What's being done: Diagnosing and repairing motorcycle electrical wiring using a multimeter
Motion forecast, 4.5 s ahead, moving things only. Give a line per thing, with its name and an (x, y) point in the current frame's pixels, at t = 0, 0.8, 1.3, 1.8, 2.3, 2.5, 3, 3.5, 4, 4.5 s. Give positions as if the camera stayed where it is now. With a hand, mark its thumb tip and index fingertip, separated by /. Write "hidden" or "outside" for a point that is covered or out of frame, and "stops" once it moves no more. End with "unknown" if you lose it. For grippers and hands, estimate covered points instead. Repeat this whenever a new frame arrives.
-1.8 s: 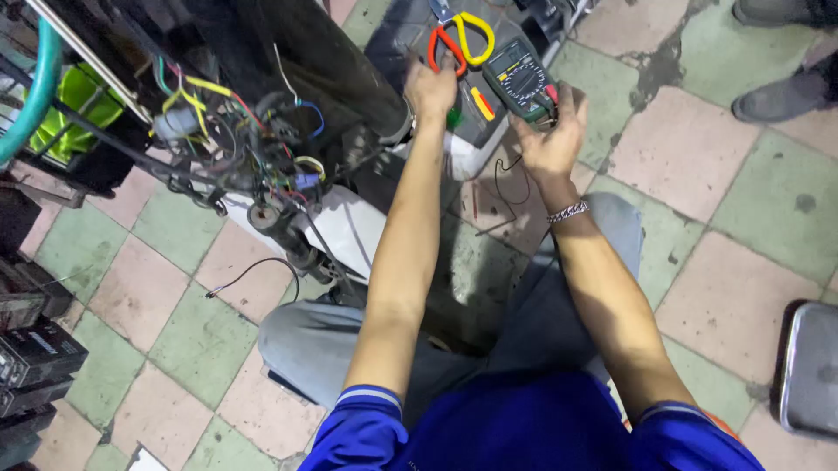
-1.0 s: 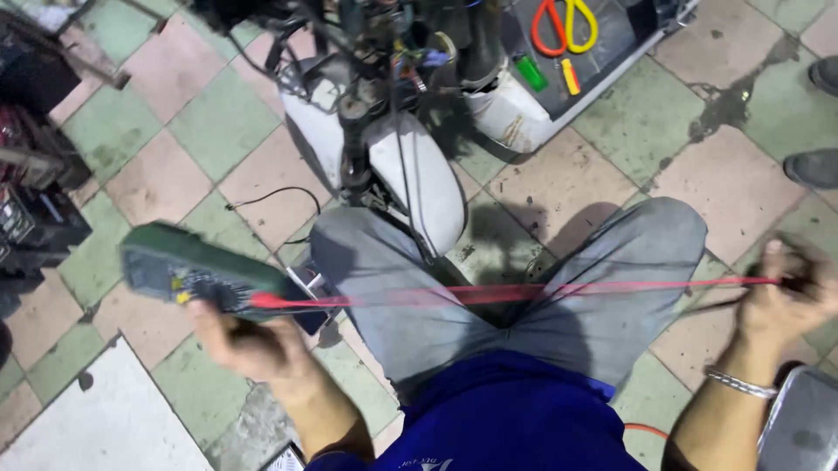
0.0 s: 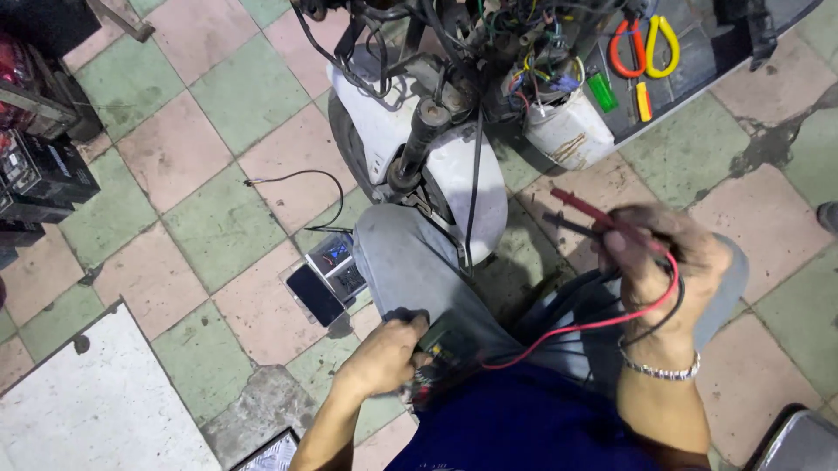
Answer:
green digital multimeter: (443, 351) (400, 235) (408, 237) (420, 241) stops
red test probe with lead: (602, 218) (562, 221) (423, 153) (469, 51) (466, 103) (459, 103) stops
black test probe with lead: (589, 233) (565, 244) (577, 214) (605, 204) (661, 174) (649, 130) (657, 106) (651, 99) stops
left hand: (417, 356)/(425, 342) (389, 253)/(378, 243) (420, 164)/(438, 127) (488, 65)/(464, 31) (506, 93)/(492, 68) (498, 92)/(486, 69) (495, 91)/(485, 71) (498, 87)/(488, 69) (502, 87)/(490, 65) (504, 88)/(491, 60)
right hand: (614, 242)/(625, 224) (580, 228)/(575, 221) (572, 198)/(585, 174) (574, 209)/(592, 193) (667, 173)/(674, 159) (669, 116)/(632, 122) (634, 111)/(624, 104) (633, 102)/(610, 97) (626, 103)/(613, 97) (630, 103)/(623, 100)

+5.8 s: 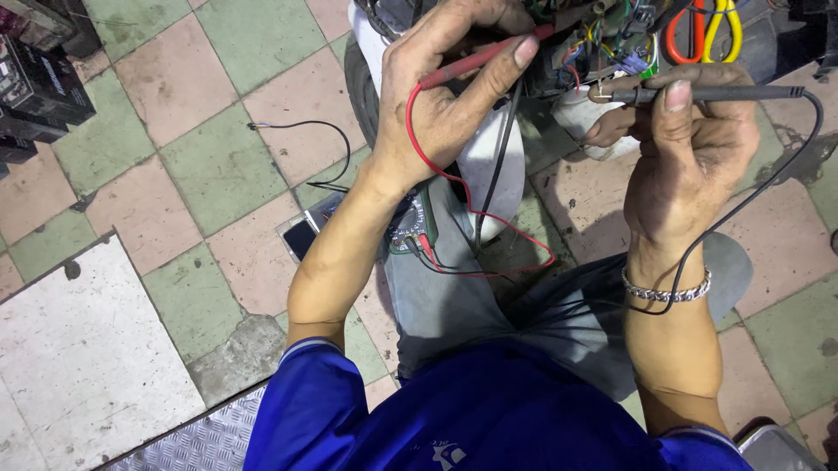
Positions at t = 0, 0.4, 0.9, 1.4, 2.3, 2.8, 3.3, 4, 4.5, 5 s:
red test probe with lead: (481, 60) (481, 60) (477, 158) (504, 97) (521, 106) (496, 79) (499, 77) (499, 88) (447, 44) (471, 21)
black test probe with lead: (707, 94) (705, 94) (756, 127) (722, 90) (697, 99) (702, 105) (661, 145) (650, 109) (661, 120) (652, 122)
blue wire connector: (632, 63) (632, 63) (632, 63) (621, 49) (607, 50) (615, 56) (608, 53) stops
left hand: (531, 51)/(520, 26) (531, 51)/(520, 26) (523, 102)/(553, 84) (580, 48)/(590, 44) (574, 37)/(581, 44) (542, 18)/(557, 41) (550, 20)/(553, 49) (557, 62)/(563, 51) (419, 38)/(436, 16) outside
right hand: (682, 91)/(677, 88) (680, 92)/(672, 87) (726, 100)/(731, 73) (612, 73)/(690, 42) (611, 58)/(680, 75) (618, 80)/(684, 64) (624, 114)/(630, 83) (579, 71)/(624, 40) (630, 76)/(637, 52) (616, 76)/(621, 53)

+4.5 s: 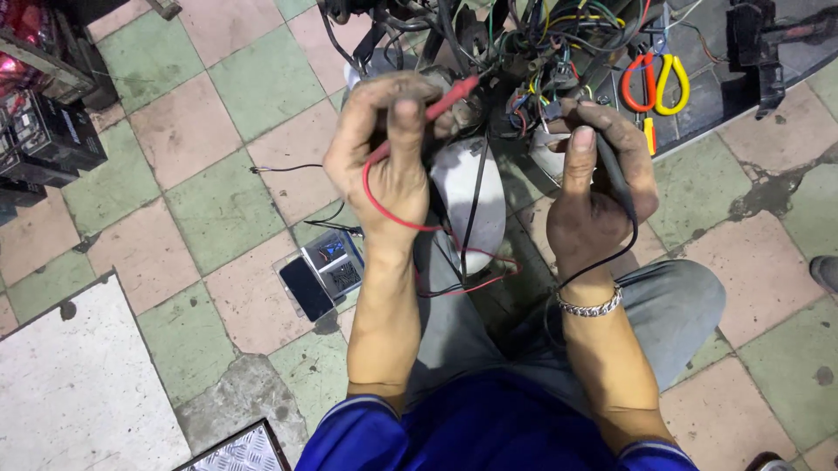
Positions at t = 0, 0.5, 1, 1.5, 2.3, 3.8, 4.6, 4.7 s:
red test probe with lead: (432, 113) (451, 95) (453, 135) (498, 101) (509, 106) stops
black test probe with lead: (610, 167) (603, 169) (601, 175) (579, 191) (618, 185) (602, 168) (602, 161) (603, 160)
black wire connector with coloured wires: (551, 111) (544, 113) (548, 116) (541, 118) (529, 122) (535, 117) (535, 110) (536, 109)
left hand: (410, 109)/(423, 91) (471, 62)/(464, 59) (452, 152)/(475, 118) (477, 141)/(499, 128) (519, 129)/(523, 126) (525, 132)/(532, 111) stops
right hand: (582, 133)/(586, 115) (571, 133)/(573, 115) (550, 127)/(575, 119) (544, 132)/(560, 127) (601, 161)/(583, 132) (575, 144)/(577, 136) (576, 135)/(577, 133) (578, 134)/(577, 132)

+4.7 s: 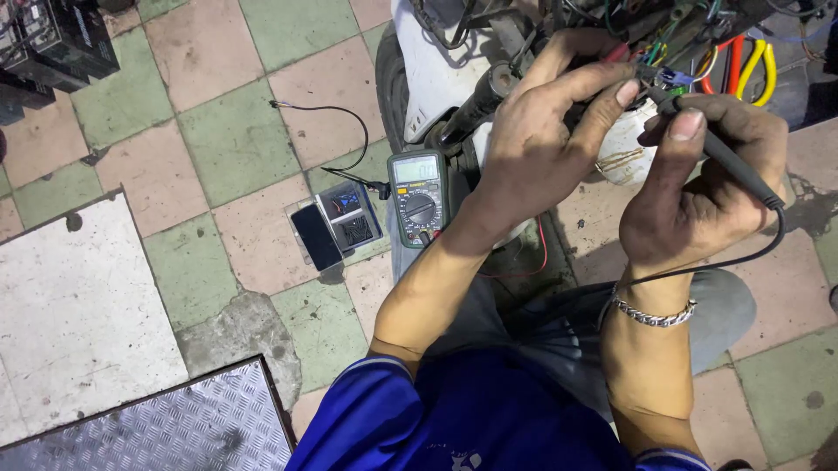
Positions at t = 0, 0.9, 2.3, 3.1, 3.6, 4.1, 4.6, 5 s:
red test probe with lead: (613, 56) (556, 139) (688, 271) (778, 230) (752, 178) (703, 172) (704, 182) (708, 178)
black test probe with lead: (720, 150) (738, 156) (714, 266) (800, 223) (780, 174) (734, 166) (717, 171) (724, 167)
black wire connector with coloured wires: (646, 73) hidden hidden (655, 107) (628, 105) (614, 110) (623, 105) (617, 102)
left hand: (629, 98)/(634, 74) (561, 156)/(552, 109) (677, 267)/(702, 224) (640, 119)/(641, 73) (613, 108)/(615, 85) (595, 105)/(605, 89) stops
right hand: (699, 113)/(693, 109) (704, 126)/(731, 118) (655, 254)/(671, 216) (757, 204)/(789, 197) (713, 154)/(767, 148) (686, 146)/(729, 146) (664, 146)/(706, 143) (669, 146)/(705, 144)

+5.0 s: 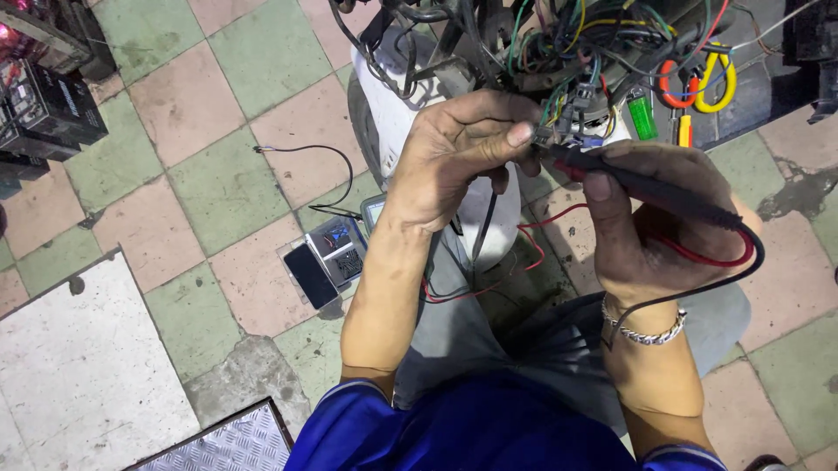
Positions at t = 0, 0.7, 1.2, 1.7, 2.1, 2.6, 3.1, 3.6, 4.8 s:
red test probe with lead: (635, 199) (566, 245) (559, 238) (625, 236) (623, 231) (606, 221) (592, 219) (618, 207) (606, 208)
black test probe with lead: (648, 188) (545, 218) (540, 202) (457, 186) (455, 174) (456, 175) (474, 192) (492, 197) (483, 196)
black wire connector with coloured wires: (543, 135) (549, 133) (545, 143) (541, 136) (544, 131) (551, 129) (554, 128) (549, 120) (549, 119)
left hand: (526, 137)/(533, 117) (535, 139)/(536, 122) (532, 198)/(539, 156) (510, 167)/(517, 134) (514, 158)/(512, 128) (528, 147)/(512, 129) (544, 153)/(529, 129) (555, 159)/(534, 134) (543, 159)/(540, 125)
right hand: (596, 172)/(629, 168) (534, 213)/(539, 208) (538, 226)/(536, 212) (599, 214)/(618, 209) (596, 210)/(619, 206) (579, 198)/(605, 192) (572, 190)/(583, 191) (591, 187)/(609, 180) (581, 184)/(600, 182)

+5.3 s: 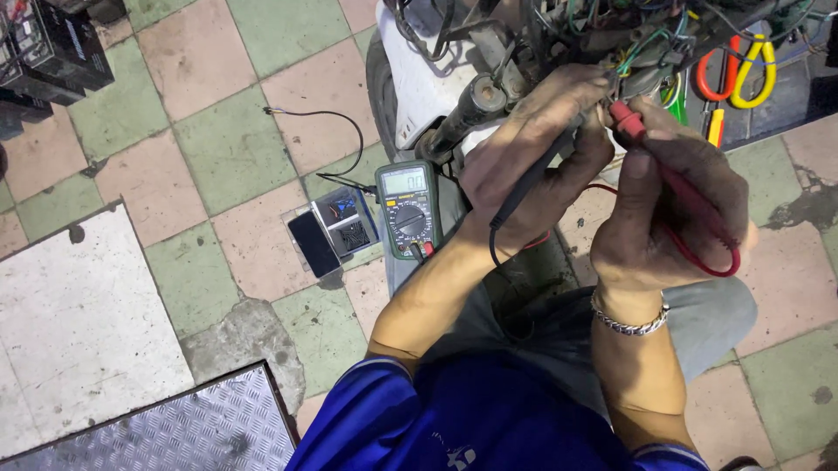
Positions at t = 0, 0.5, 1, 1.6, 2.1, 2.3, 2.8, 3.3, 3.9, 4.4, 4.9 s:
red test probe with lead: (674, 181) (667, 178) (667, 179) (677, 182) (721, 225) (731, 232) (711, 220) (645, 255) (706, 260) (651, 151) (691, 108)
black test probe with lead: (536, 174) (526, 165) (531, 168) (530, 167) (509, 184) (506, 177) (520, 180) hidden hidden hidden (655, 106)
black wire connector with coloured wires: (611, 85) (610, 85) (612, 86) (615, 87) (594, 103) (594, 103) (618, 111) hidden hidden hidden hidden
left hand: (603, 123)/(596, 89) (598, 120)/(585, 87) (601, 121)/(593, 91) (604, 123)/(594, 91) (577, 137)/(566, 117) (577, 134)/(566, 113) (596, 151)/(587, 131) (577, 205)/(592, 166) (616, 179)/(610, 156) (576, 123)/(565, 99) (584, 152)/(568, 124)
right hand: (643, 148)/(670, 148) (637, 151)/(664, 147) (638, 152)/(664, 153) (649, 156)/(677, 152) (719, 211)/(712, 199) (718, 216)/(718, 202) (711, 197)/(685, 196) (570, 262)/(590, 213) (649, 246)/(671, 224) (614, 106)/(615, 81) (605, 96)/(616, 111)

